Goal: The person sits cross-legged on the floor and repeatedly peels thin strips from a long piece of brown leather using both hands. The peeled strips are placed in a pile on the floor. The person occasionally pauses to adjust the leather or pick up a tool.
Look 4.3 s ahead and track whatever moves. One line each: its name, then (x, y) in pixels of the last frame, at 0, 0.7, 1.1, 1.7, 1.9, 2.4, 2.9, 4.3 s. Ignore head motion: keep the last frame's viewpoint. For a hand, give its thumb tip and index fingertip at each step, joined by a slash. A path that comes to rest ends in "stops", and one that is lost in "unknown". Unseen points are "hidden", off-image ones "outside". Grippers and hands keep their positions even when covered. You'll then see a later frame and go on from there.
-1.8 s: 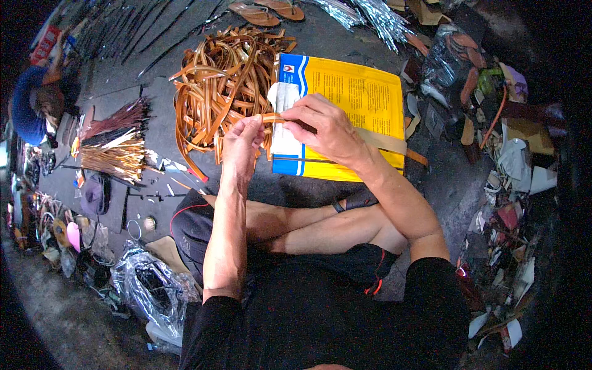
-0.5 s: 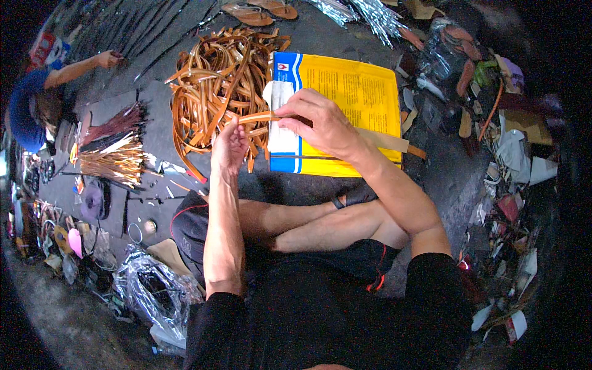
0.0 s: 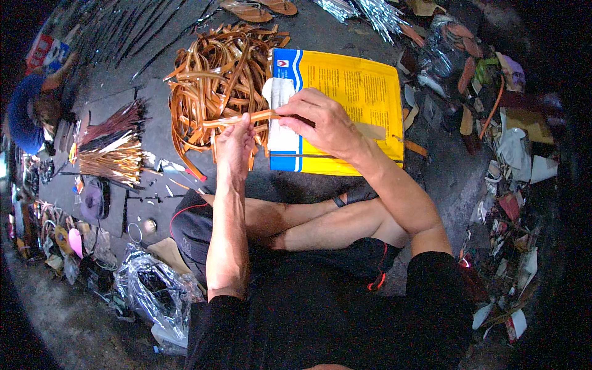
brown leather strip: (273, 114) (261, 114) (248, 115) (233, 115) (228, 115) (185, 114) hidden hidden
brown leather strip: hidden hidden hidden hidden hidden (426, 132) (415, 124) (352, 124)
left hand: (246, 116)/(250, 122) (251, 113)/(255, 119) (232, 117)/(235, 123) (213, 117)/(215, 122) (209, 119)/(210, 124) (154, 85)/(166, 71) (225, 137)/(223, 121) (270, 114)/(269, 116)
right hand: (286, 123)/(284, 114) (285, 122)/(284, 113) (286, 121)/(285, 113) (284, 116)/(286, 112) (281, 117)/(284, 112) (327, 155)/(325, 137) (396, 139)/(395, 132) (388, 117)/(389, 114)

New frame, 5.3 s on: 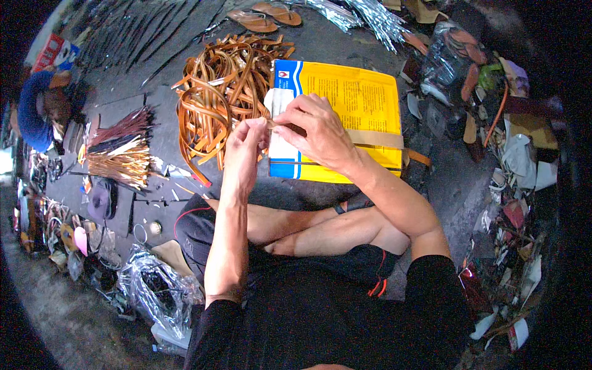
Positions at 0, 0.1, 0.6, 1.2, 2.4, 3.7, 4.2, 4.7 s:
brown leather strip: (357, 137) (357, 137) (354, 134) (346, 133) (304, 125) (256, 123) (239, 122) (233, 124)
left hand: (263, 121)/(268, 127) (264, 123)/(268, 126) (259, 120)/(265, 121) (228, 123)/(236, 124) (259, 116)/(266, 123) (247, 122)/(249, 127) (237, 121)/(239, 127) (225, 123)/(225, 131)

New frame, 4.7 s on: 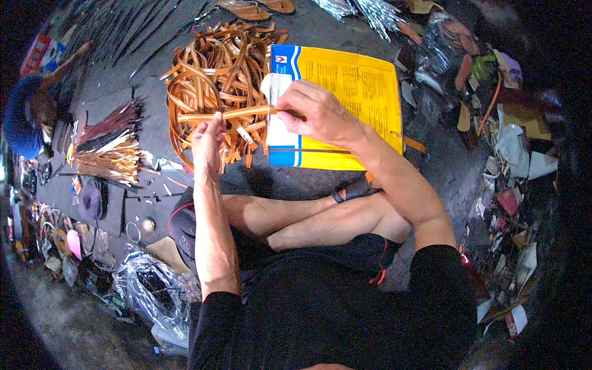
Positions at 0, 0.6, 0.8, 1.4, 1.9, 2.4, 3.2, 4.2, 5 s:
brown leather strip: hidden hidden hidden (408, 143) (414, 159) (362, 168) (346, 124) (357, 128) (358, 130)
left hand: (217, 114)/(218, 123) (205, 119)/(205, 126) (196, 121)/(199, 126) (181, 110)/(181, 96) (348, 169)/(341, 155) (284, 125)/(286, 115) (266, 120)/(263, 117) (264, 112)/(263, 119) (255, 116)/(260, 119)
right hand: (284, 115)/(285, 109) (286, 113)/(287, 108) (287, 121)/(284, 114) (425, 137)/(421, 134) (438, 131)/(426, 131) (413, 195)/(406, 191) (381, 113)/(380, 108) (283, 128)/(283, 119) (282, 126)/(282, 118)

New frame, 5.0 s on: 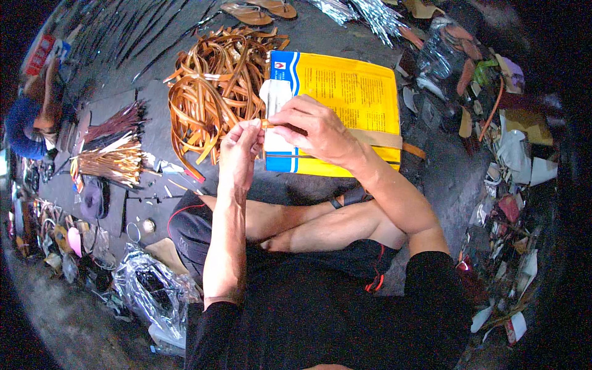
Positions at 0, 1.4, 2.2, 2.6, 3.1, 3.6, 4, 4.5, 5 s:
brown leather strip: (356, 136) (306, 135) (264, 124) (256, 119) (249, 123) (234, 126) (225, 129) (171, 76) hidden
brown leather strip: (413, 150) (413, 150) (413, 150) (413, 150) (413, 150) (413, 150) (413, 150) (413, 150) (387, 138)
left hand: (254, 121)/(259, 125) (239, 130)/(241, 135) (241, 125)/(244, 133) (257, 119)/(262, 124) (242, 122)/(245, 128) (231, 125)/(231, 131) (214, 130)/(218, 134) (156, 54)/(165, 50) (210, 154)/(210, 140)
right hand: (280, 132)/(280, 124) (281, 137)/(279, 128) (284, 132)/(280, 123) (279, 129)/(280, 121) (284, 128)/(284, 123) (286, 128)/(286, 122) (286, 136)/(283, 130) (440, 130)/(438, 120) (410, 158)/(413, 152)

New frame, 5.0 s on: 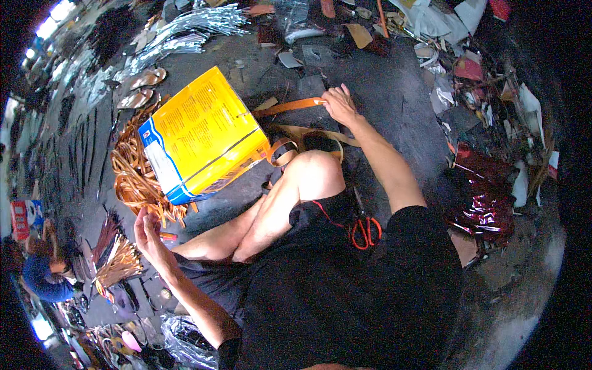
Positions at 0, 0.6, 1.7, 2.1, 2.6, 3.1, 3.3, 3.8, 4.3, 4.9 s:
brown leather strip: (291, 105) (287, 157) (228, 129) (225, 131) (220, 133) (223, 134) (228, 133) (216, 139) (194, 154) (168, 169)
left hand: (145, 217)/(144, 208) (280, 175)/(279, 153) (161, 174)/(163, 175) (159, 172)/(164, 175) (160, 175)/(166, 175) (161, 175)/(166, 175) (163, 179)/(167, 176) (156, 196)/(162, 189) (161, 181)/(167, 183) (149, 182)/(161, 179)
right hand: (325, 104)/(324, 98) (277, 140)/(282, 134) (168, 166)/(163, 160) (173, 165)/(166, 165) (167, 173)/(166, 166) stops

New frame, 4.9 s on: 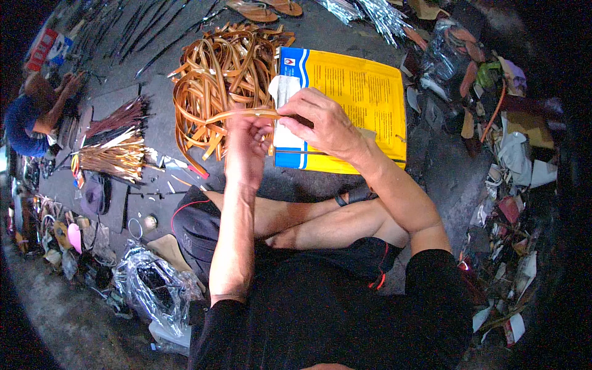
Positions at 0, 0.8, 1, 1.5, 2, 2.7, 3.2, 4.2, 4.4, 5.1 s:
brown leather strip: (273, 114) (238, 120) (231, 119) (225, 118) (228, 109) hidden hidden hidden hidden hidden
brown leather strip: hidden hidden hidden hidden hidden (403, 185) (451, 200) (380, 201) (363, 174) (363, 127)
left hand: (243, 111)/(258, 119) (227, 120)/(229, 127) (220, 119)/(222, 126) (209, 119)/(212, 124) (175, 106)/(182, 103) (250, 181)/(254, 172) (383, 239)/(382, 216) (299, 210)/(296, 206) (268, 166)/(268, 168) (269, 109)/(262, 109)
right hand: (288, 121)/(286, 114) (291, 121)/(292, 116) (286, 119)/(286, 114) (289, 119)/(292, 115) (307, 136)/(298, 122) (403, 192)/(410, 193) (472, 202)/(474, 198) (432, 202)/(428, 198) (428, 185)/(426, 184) (426, 153)/(424, 153)

